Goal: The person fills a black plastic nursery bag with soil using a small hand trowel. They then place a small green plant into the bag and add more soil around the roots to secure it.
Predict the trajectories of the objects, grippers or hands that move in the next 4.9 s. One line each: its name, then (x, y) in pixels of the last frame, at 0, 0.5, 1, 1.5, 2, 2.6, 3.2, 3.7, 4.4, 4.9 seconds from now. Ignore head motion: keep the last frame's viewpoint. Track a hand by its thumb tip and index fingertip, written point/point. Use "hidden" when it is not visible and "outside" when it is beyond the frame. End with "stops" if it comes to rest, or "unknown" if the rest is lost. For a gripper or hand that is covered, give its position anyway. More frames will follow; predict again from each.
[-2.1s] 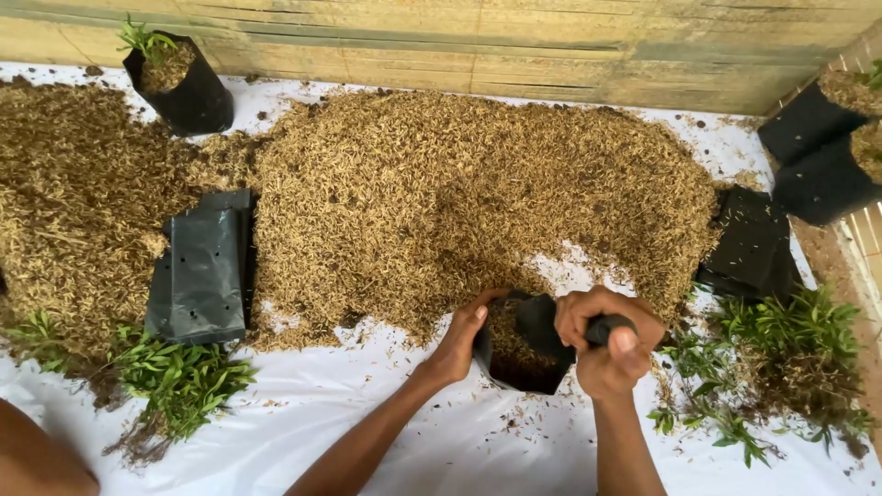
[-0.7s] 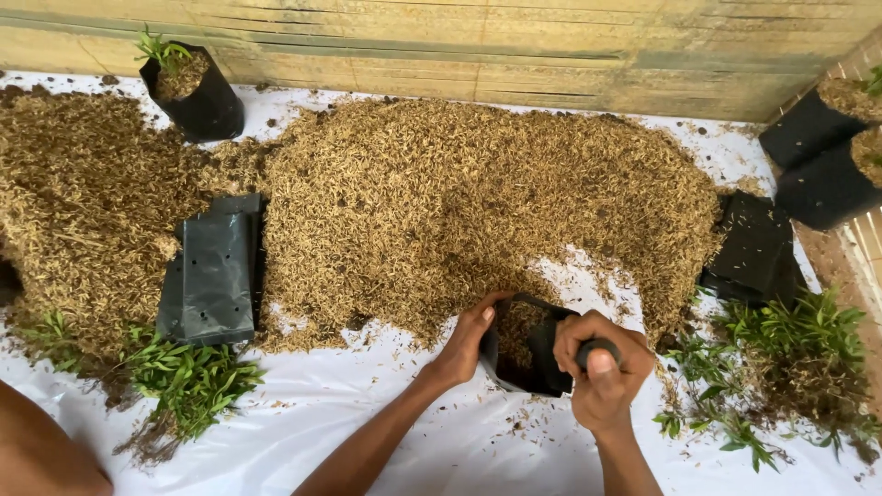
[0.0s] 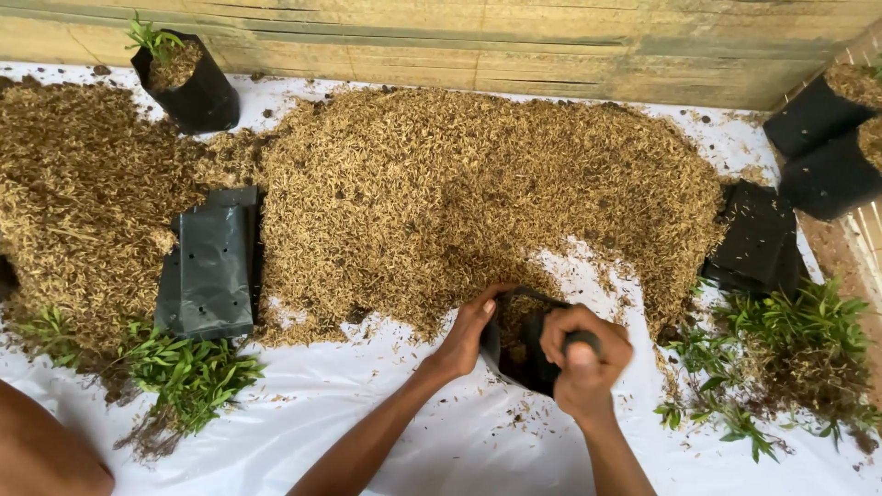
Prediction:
black hand trowel: (558, 344) (557, 352) (684, 339) (675, 416) (566, 244) (527, 255) (633, 341) (599, 345) (552, 318) (565, 317)
left hand: (496, 305)/(529, 290) (499, 307)/(532, 293) (495, 307)/(530, 288) (494, 304)/(530, 286) (485, 311)/(510, 290) (494, 339)/(500, 302) (494, 347)/(493, 312) (493, 324)/(522, 287) (486, 310)/(522, 283) (487, 306)/(526, 286)
right hand: (574, 342)/(551, 350) (573, 361)/(551, 364) (800, 362)/(765, 363) (762, 434)/(749, 442) (614, 215)/(620, 218) (558, 248)/(543, 247) (711, 345)/(681, 339) (650, 338)/(635, 335) (561, 286)/(558, 339) (569, 284)/(577, 344)

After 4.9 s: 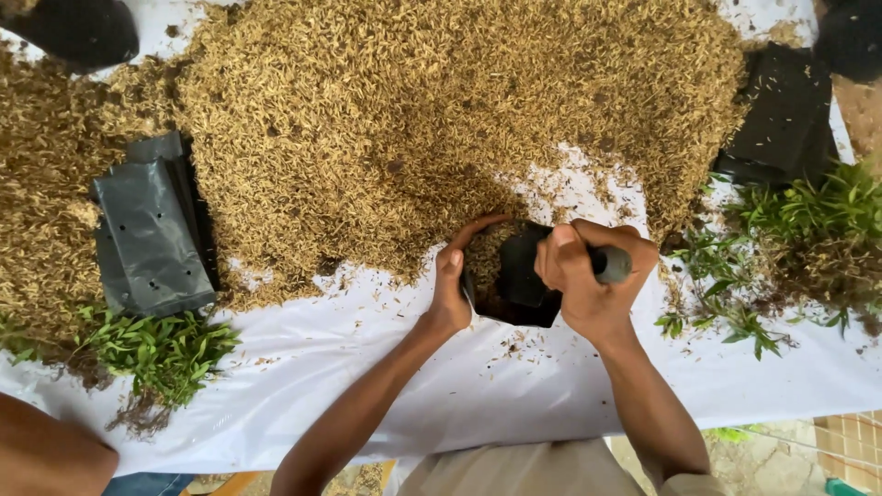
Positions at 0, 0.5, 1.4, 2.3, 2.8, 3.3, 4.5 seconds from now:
black hand trowel: (551, 266) (579, 275) (583, 269) (549, 244) (528, 256) (557, 267) (660, 292)
right hand: (555, 225)/(566, 296) (602, 241)/(600, 303) (600, 224)/(618, 297) (546, 197)/(562, 268) (523, 213)/(543, 285) (542, 221)/(570, 296) (720, 319)/(700, 303)

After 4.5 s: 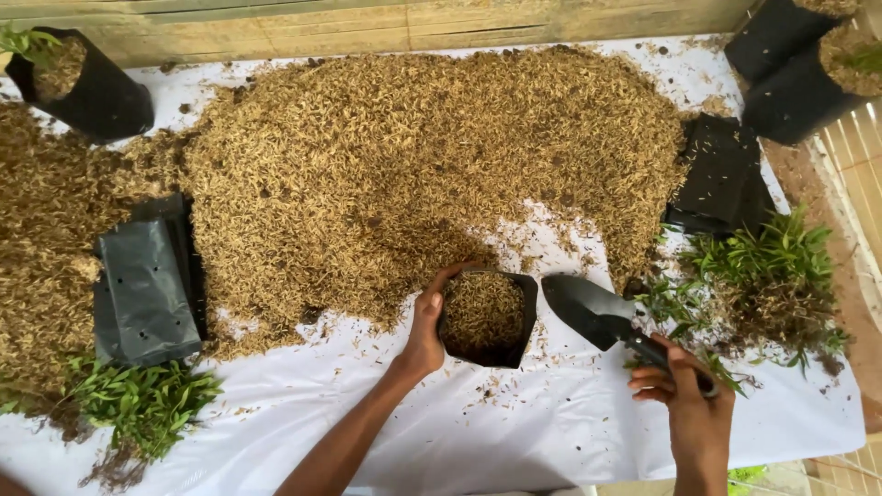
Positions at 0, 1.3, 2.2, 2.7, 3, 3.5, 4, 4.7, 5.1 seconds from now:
black hand trowel: (623, 331) (601, 308) (555, 318) (561, 317) (508, 303) (504, 286) (482, 286) (510, 282) (513, 290)
left hand: (437, 300)/(482, 265) (427, 303)/(439, 263) (433, 312)/(467, 261) (447, 306)/(478, 260) (444, 300)/(477, 257) (431, 285)/(470, 257) (436, 278)/(470, 258) (439, 276)/(479, 256) (439, 280)/(478, 257)
right hand: (676, 353)/(659, 340) (677, 298)/(630, 302) (611, 302)/(601, 298) (601, 298)/(595, 350) (502, 259)/(508, 320) (505, 238)/(513, 299) (456, 236)/(473, 293) (513, 232)/(523, 299) (524, 236)/(537, 299)

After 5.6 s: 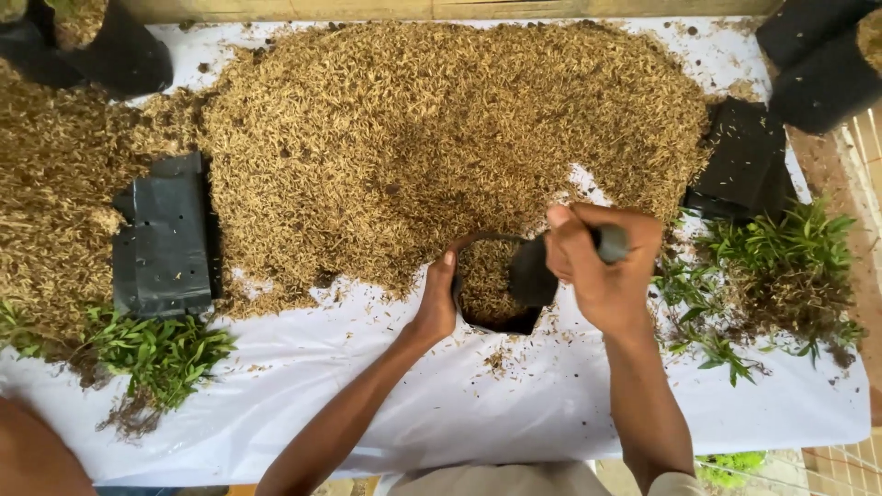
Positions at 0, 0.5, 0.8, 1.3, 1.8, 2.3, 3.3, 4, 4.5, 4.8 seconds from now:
black hand trowel: (557, 263) (564, 260) (553, 256) (540, 304) (528, 302) (514, 298) (477, 249) (534, 246) (552, 250) (547, 252)
left hand: (454, 254)/(489, 236) (465, 249)/(499, 227) (463, 250)/(505, 229) (465, 253)/(506, 232) (466, 254)/(501, 233) (459, 254)/(500, 233) (457, 252)/(480, 220) (463, 252)/(491, 225) (471, 253)/(496, 222) (467, 255)/(498, 222)
right hand: (558, 210)/(575, 275) (571, 205)/(583, 270) (551, 193)/(561, 249) (520, 256)/(542, 322) (508, 259)/(528, 321) (504, 257)/(517, 321) (441, 211)/(467, 258) (505, 202)/(537, 266) (529, 214)/(552, 270) (533, 211)/(561, 270)

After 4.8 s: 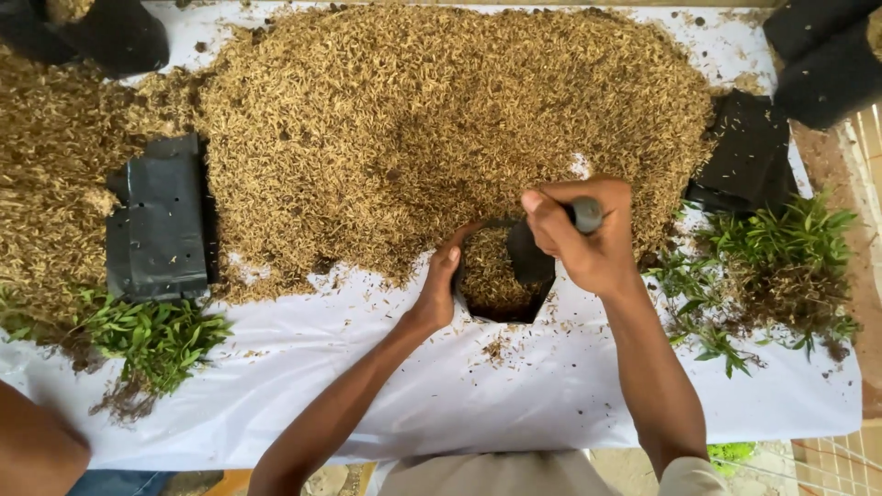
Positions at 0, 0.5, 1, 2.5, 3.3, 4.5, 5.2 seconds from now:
black hand trowel: (546, 241) (566, 286) (641, 273) (606, 293) (607, 313) (527, 253) (514, 242)
left hand: (465, 245)/(495, 213) (465, 245)/(498, 215) (447, 261)/(484, 233) (448, 267)/(460, 230) (453, 269)/(480, 231) (460, 256)/(491, 218) (449, 247)/(491, 220)
right hand: (532, 199)/(560, 259) (576, 269)/(578, 292) (712, 278)/(710, 269) (676, 286)/(630, 283) (687, 303)/(651, 302) (534, 193)/(524, 257) (503, 191)/(514, 258)

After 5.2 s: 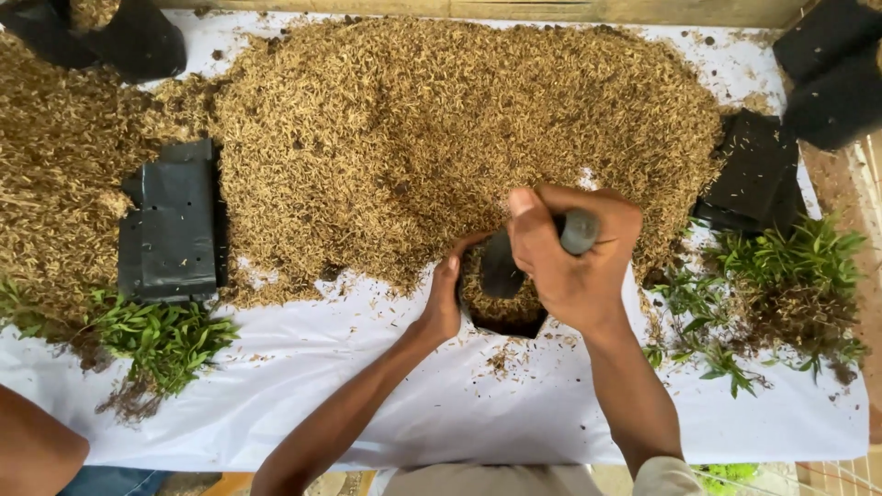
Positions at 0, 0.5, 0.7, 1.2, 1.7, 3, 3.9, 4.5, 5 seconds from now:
black hand trowel: (531, 251) (540, 252) (513, 257) (564, 262) (560, 291) (500, 306) (538, 241) (559, 256) (550, 284)
left hand: (463, 254)/(504, 228) (471, 256)/(511, 231) (475, 260)/(499, 230) (479, 263)/(512, 233) (481, 266)/(513, 234) (469, 269)/(501, 257) (481, 266)/(513, 233) stops
right hand: (520, 200)/(530, 267) (529, 196)/(542, 270) (474, 230)/(503, 278) (538, 218)/(564, 278) (552, 246)/(573, 307) (454, 268)/(468, 319) (510, 185)/(533, 245) (523, 212)/(556, 265) (529, 235)/(550, 295)

